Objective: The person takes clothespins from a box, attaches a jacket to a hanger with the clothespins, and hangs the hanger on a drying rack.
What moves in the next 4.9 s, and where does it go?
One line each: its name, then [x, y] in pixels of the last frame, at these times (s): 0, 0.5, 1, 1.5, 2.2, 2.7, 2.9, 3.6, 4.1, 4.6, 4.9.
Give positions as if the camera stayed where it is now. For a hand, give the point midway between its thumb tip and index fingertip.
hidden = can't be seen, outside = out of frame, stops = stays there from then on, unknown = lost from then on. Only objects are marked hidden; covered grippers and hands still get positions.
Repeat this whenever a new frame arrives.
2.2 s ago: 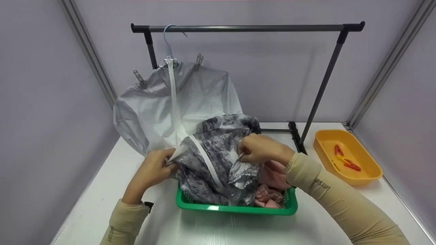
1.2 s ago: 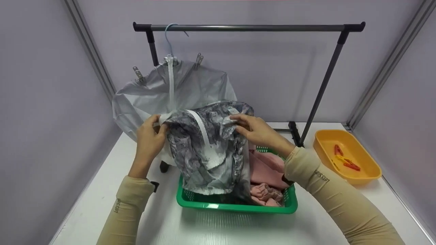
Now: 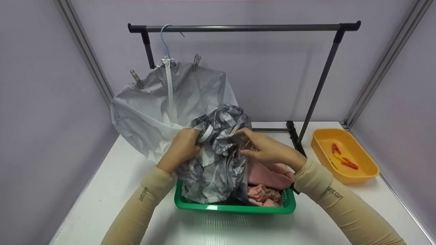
gray patterned jacket on blue hanger: [185, 126] [185, 124] [180, 121] [178, 120] [178, 120] [178, 120] [177, 120] [176, 118] [177, 117] [177, 114] [176, 111]
left hand: [195, 142] [176, 123] [161, 127] [160, 137] [181, 130] [228, 157] [235, 161] [230, 158] [228, 139] [221, 110] [217, 96]
right hand: [236, 144] [252, 168] [251, 169] [249, 172] [243, 176] [238, 180] [239, 180] [246, 184] [248, 186] stops

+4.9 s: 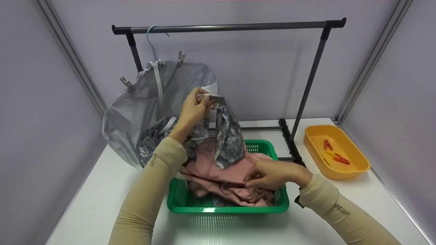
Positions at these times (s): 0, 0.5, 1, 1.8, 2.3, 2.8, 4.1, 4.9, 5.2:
left hand: [208, 95] [215, 117] [226, 144] [226, 140] [211, 132] [186, 140] [163, 142] [162, 159] [150, 162]

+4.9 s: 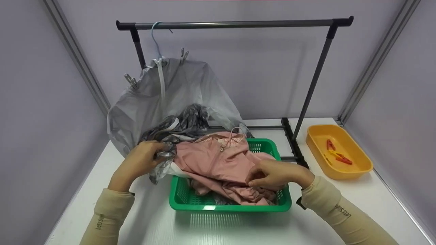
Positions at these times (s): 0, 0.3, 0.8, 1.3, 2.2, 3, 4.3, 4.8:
left hand: [165, 156] [153, 159] [145, 161] [132, 156] [135, 160] [148, 169] [149, 168] [134, 170]

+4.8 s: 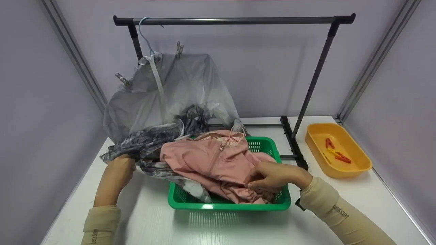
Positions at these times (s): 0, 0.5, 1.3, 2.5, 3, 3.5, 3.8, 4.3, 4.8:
left hand: [133, 169] [159, 182] [156, 176] [148, 171] [147, 173] [151, 188] [149, 182] [157, 181] [159, 175]

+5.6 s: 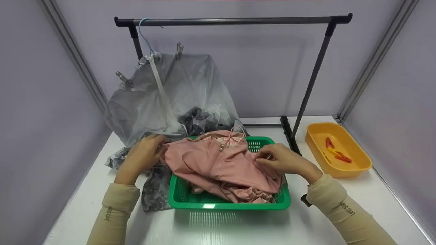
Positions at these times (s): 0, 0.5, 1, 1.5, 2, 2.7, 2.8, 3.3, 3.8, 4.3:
pink jacket on pink hanger: [223, 165] [225, 166] [225, 166] [224, 165] [223, 163] [222, 160] [222, 160] [221, 157] [223, 157] [225, 158]
left hand: [166, 145] [176, 142] [178, 145] [172, 143] [169, 136] [161, 131] [160, 131] [160, 133] [164, 142] [172, 145]
right hand: [255, 161] [262, 154] [259, 160] [259, 162] [258, 159] [261, 158] [263, 157] [272, 141] [274, 134] [273, 134]

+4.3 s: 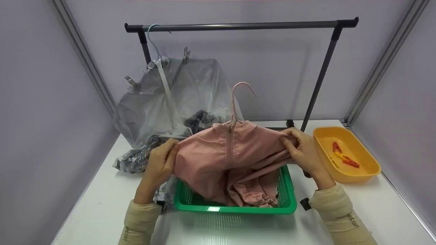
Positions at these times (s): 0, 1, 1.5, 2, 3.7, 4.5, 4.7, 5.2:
right hand: [279, 138] [296, 134] [315, 128] [332, 139] [344, 165] [349, 168] [349, 169] [348, 160]

